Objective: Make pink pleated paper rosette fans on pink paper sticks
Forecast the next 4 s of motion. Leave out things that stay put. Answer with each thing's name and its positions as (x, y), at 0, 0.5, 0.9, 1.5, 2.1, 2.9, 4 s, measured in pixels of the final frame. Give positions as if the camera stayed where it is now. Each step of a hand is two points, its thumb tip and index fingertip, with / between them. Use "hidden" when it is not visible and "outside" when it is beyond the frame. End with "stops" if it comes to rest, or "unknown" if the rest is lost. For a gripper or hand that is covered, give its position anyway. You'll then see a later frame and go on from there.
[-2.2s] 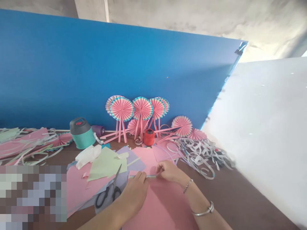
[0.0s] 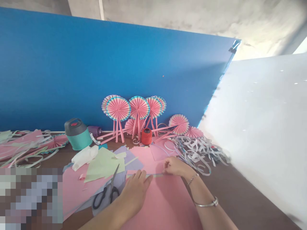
short pale green paper strip: (131, 162) (131, 162) (129, 161) (146, 165) (145, 163) (157, 173) (157, 173)
left hand: (140, 189)/(151, 177) (140, 194)/(151, 178) (142, 191)/(149, 182) (140, 190)/(145, 185) (141, 190)/(151, 182) (143, 187)/(152, 182) (146, 186)/(154, 176)
right hand: (165, 174)/(165, 172) (161, 161)/(161, 164) (130, 164)/(128, 161) (159, 164)/(155, 165) (152, 163)/(151, 164) (166, 170)/(161, 171) (166, 171)/(161, 172)

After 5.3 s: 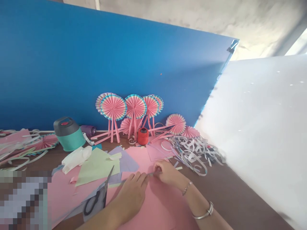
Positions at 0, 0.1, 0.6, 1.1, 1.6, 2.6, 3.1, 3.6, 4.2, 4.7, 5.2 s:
pink paper sheet with striped border: (149, 201) (149, 201) (143, 199) (144, 197) (144, 198) (145, 173) (134, 150) (136, 149) (139, 149) (133, 153) (142, 148)
left hand: (140, 190)/(149, 181) (140, 187)/(149, 180) (141, 173)/(143, 179) (140, 172)/(143, 178) (140, 173)/(142, 180) (126, 158)/(125, 160) (117, 155)/(117, 154) (131, 160)/(130, 158) (136, 162)/(138, 162) (128, 157)/(129, 159) (122, 154)/(123, 156)
right hand: (156, 175)/(155, 174) (157, 174)/(155, 173) (147, 174)/(149, 177) (154, 169)/(154, 173) (156, 170)/(154, 173) (175, 150)/(176, 137) (161, 150)/(156, 158) (148, 166)/(149, 170) (148, 159)/(145, 167) (168, 146)/(157, 152) (160, 159)/(163, 163)

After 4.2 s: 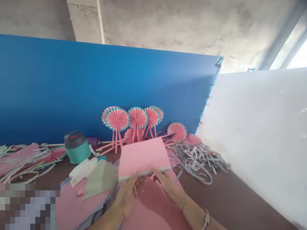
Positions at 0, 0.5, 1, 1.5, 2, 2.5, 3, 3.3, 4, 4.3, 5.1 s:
pink paper sheet with striped border: (144, 158) (139, 162) (147, 158) (151, 195) (152, 197) (162, 207) (156, 206) stops
thin roll of white double-sided tape: (170, 154) (170, 154) (170, 154) (170, 154) (170, 154) (172, 148) (173, 151) (156, 161) (148, 165) (148, 178) (149, 183)
left hand: (141, 172)/(143, 172) (133, 167)/(134, 169) (127, 165)/(128, 166) (147, 199)/(151, 182) (153, 213)/(158, 193) (156, 217)/(162, 200) (152, 206)/(158, 197) (144, 187)/(146, 171) (143, 182)/(147, 178) (143, 179)/(143, 182) (141, 177)/(141, 179)
right hand: (152, 168)/(150, 177) (171, 155)/(160, 161) (164, 168)/(168, 172) (167, 196)/(177, 198) (174, 160)/(169, 156) (175, 154)/(174, 153) (177, 152)/(174, 155) (160, 163)/(157, 166) (151, 176)/(150, 180) (154, 181)/(145, 176) (157, 172)/(154, 175)

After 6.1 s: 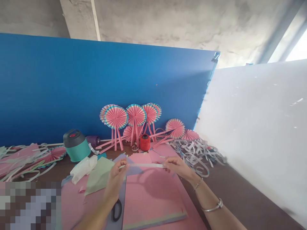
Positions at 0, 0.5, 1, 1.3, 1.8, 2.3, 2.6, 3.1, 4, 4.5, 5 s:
thin roll of white double-sided tape: (170, 163) (169, 162) (169, 161) (169, 162) (167, 154) (164, 149) (161, 150) stops
white tape strip with peel-off backing: (145, 165) (148, 172) (149, 172) (148, 172) (143, 158) (138, 150) (141, 170) (143, 163) (146, 176) stops
left hand: (129, 163)/(127, 167) (125, 173)/(126, 176) (124, 174)/(125, 178) (124, 174)/(125, 177) (123, 163)/(123, 165) (116, 165)/(118, 165) (123, 170)/(127, 171) (121, 162)/(122, 164) (123, 175)/(125, 179) stops
right hand: (163, 165)/(166, 172) (174, 167)/(177, 176) (175, 168)/(176, 176) (175, 168)/(176, 176) (169, 156)/(167, 162) (172, 154)/(168, 143) (161, 169)/(154, 162) (162, 167)/(162, 167) (168, 175)/(162, 165) stops

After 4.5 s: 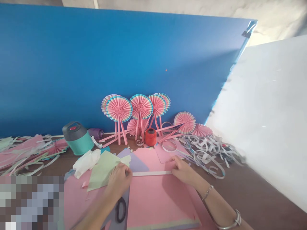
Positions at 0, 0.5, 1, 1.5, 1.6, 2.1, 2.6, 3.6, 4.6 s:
left hand: (126, 173)/(128, 177) (126, 173)/(128, 177) (126, 172)/(128, 176) (126, 173)/(129, 176) (126, 173)/(129, 176) (127, 173)/(129, 176) (127, 173)/(129, 176) (126, 173)/(128, 171) (136, 175)/(139, 163)
right hand: (176, 173)/(169, 165) (176, 172)/(170, 164) (175, 173)/(169, 165) (175, 172)/(170, 165) (175, 172)/(170, 165) (177, 172)/(171, 164) (178, 172)/(172, 164) (184, 169)/(182, 162) (174, 174)/(168, 171)

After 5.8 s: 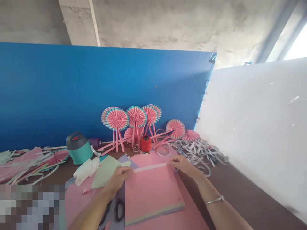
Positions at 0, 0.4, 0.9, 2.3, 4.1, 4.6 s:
pink paper sheet with striped border: (153, 192) (154, 190) (155, 183) (155, 185) (154, 193) (155, 195)
white tape strip with peel-off backing: (150, 167) (150, 165) (150, 161) (157, 163) (197, 140) hidden
left hand: (135, 170)/(137, 177) (132, 167)/(131, 178) (132, 167)/(130, 172) (138, 173)/(139, 176) (131, 175)/(131, 178) (130, 178)/(133, 175)
right hand: (167, 164)/(170, 167) (169, 160)/(172, 165) (171, 157)/(172, 163) (141, 170)/(139, 177) (194, 141)/(195, 139) (189, 150)/(187, 142)

